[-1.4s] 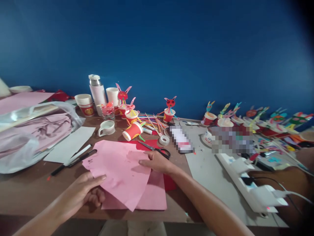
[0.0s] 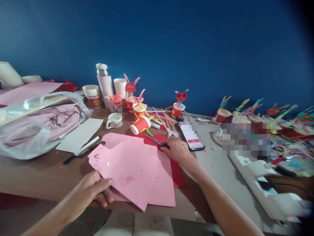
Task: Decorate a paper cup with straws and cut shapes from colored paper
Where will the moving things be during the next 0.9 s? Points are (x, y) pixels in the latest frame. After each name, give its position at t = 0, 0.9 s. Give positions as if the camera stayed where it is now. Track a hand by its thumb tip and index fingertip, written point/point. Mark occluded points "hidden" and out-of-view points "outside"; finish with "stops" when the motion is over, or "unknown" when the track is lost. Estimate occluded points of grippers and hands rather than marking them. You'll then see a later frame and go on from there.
pink paper sheet: (129, 171) (139, 174)
black-handled scissors: (160, 143) (164, 136)
left hand: (115, 178)/(113, 183) (126, 177)/(124, 177)

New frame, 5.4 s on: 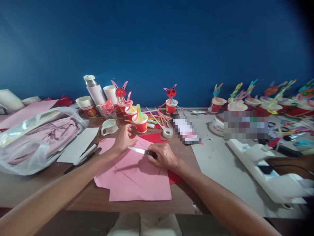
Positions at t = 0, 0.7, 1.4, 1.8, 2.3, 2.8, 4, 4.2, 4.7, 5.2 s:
black-handled scissors: (146, 152) (141, 165) (148, 142) (151, 142) (151, 142) (151, 143) (152, 140) (152, 140) (151, 139) (154, 139)
clear tape roll: (168, 132) (170, 131) (127, 180) (147, 176) stops
right hand: (149, 155)/(150, 155) (144, 165)/(147, 165) (149, 148)/(149, 144) (150, 146)/(150, 142) (150, 146)/(150, 142) (149, 146)/(150, 143) (157, 141)/(158, 141) (157, 140)/(156, 140) (157, 139)/(157, 138) (160, 135)/(158, 136)

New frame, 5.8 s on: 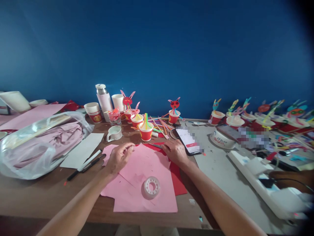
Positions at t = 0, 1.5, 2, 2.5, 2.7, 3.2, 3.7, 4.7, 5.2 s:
black-handled scissors: (160, 146) (159, 148) (162, 153) stops
clear tape roll: (152, 187) (152, 187) (152, 187) (152, 187) (152, 187) (153, 187) (154, 186) (158, 189) (156, 188)
clear pen with black grip: (92, 164) (77, 148) (163, 154) (159, 152) (160, 154) (174, 148) (168, 153) (136, 169) (140, 163)
black pen cap: hidden hidden (151, 167) (149, 171) (153, 184) (165, 226) (164, 214) stops
left hand: (133, 148)/(134, 145) (74, 156)/(72, 155) (154, 171)/(153, 170) (153, 173)/(145, 185) (152, 189)/(144, 212) (160, 226)/(159, 231) (161, 216)/(160, 218) (160, 215)/(160, 208) (158, 214)/(160, 211)
right hand: (164, 145)/(166, 150) (161, 149)/(163, 153) (154, 161)/(150, 163) (156, 151)/(154, 164) (166, 140)/(165, 153) (171, 143)/(170, 153) (164, 148)/(164, 157) (128, 175)/(137, 179) (133, 168)/(142, 172)

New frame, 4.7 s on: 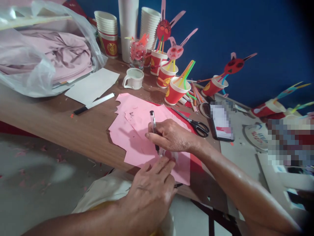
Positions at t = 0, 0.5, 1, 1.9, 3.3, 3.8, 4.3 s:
clear pen with black grip: (155, 130) (161, 126) (177, 125) (205, 160) (204, 200) (199, 197) (193, 176)
left hand: (176, 185)/(174, 177) (175, 184)/(174, 180) (177, 185)/(174, 184) (176, 184)/(176, 180) (174, 187)/(180, 176) (174, 186)/(178, 178) (174, 185)/(176, 181)
right hand: (147, 135)/(156, 142) (154, 129)/(164, 137) (170, 125)/(174, 134) (191, 154)/(192, 160) (185, 187)/(188, 191) (180, 184)/(183, 188) unknown

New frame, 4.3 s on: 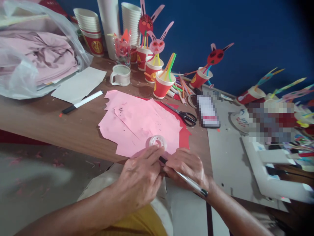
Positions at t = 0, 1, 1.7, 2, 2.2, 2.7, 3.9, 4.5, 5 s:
clear tape roll: (158, 144) (158, 145) (159, 147) (160, 149) (160, 149) (158, 145) stops
clear pen with black grip: (176, 158) (163, 124) (130, 137) (130, 134) (133, 130) (139, 122) (177, 188) (173, 182) (195, 180)
black pen cap: hidden (165, 168) (164, 168) (165, 168) (165, 168) (164, 168) (163, 147) stops
left hand: (161, 169)/(164, 166) (162, 170)/(162, 169) (159, 171)/(158, 167) (160, 172)/(158, 170) (161, 171)/(159, 170) (161, 171)/(161, 169) (165, 154)/(161, 156) (162, 152)/(157, 158) (167, 152)/(161, 158)

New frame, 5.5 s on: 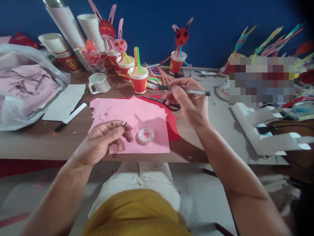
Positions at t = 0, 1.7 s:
clear tape roll: (146, 135) (81, 118)
clear pen with black grip: (184, 90) (164, 106)
black pen cap: (124, 125) (76, 105)
left hand: (124, 129)/(130, 128) (83, 122)/(79, 109)
right hand: (173, 89)/(168, 88) (160, 104)/(156, 98)

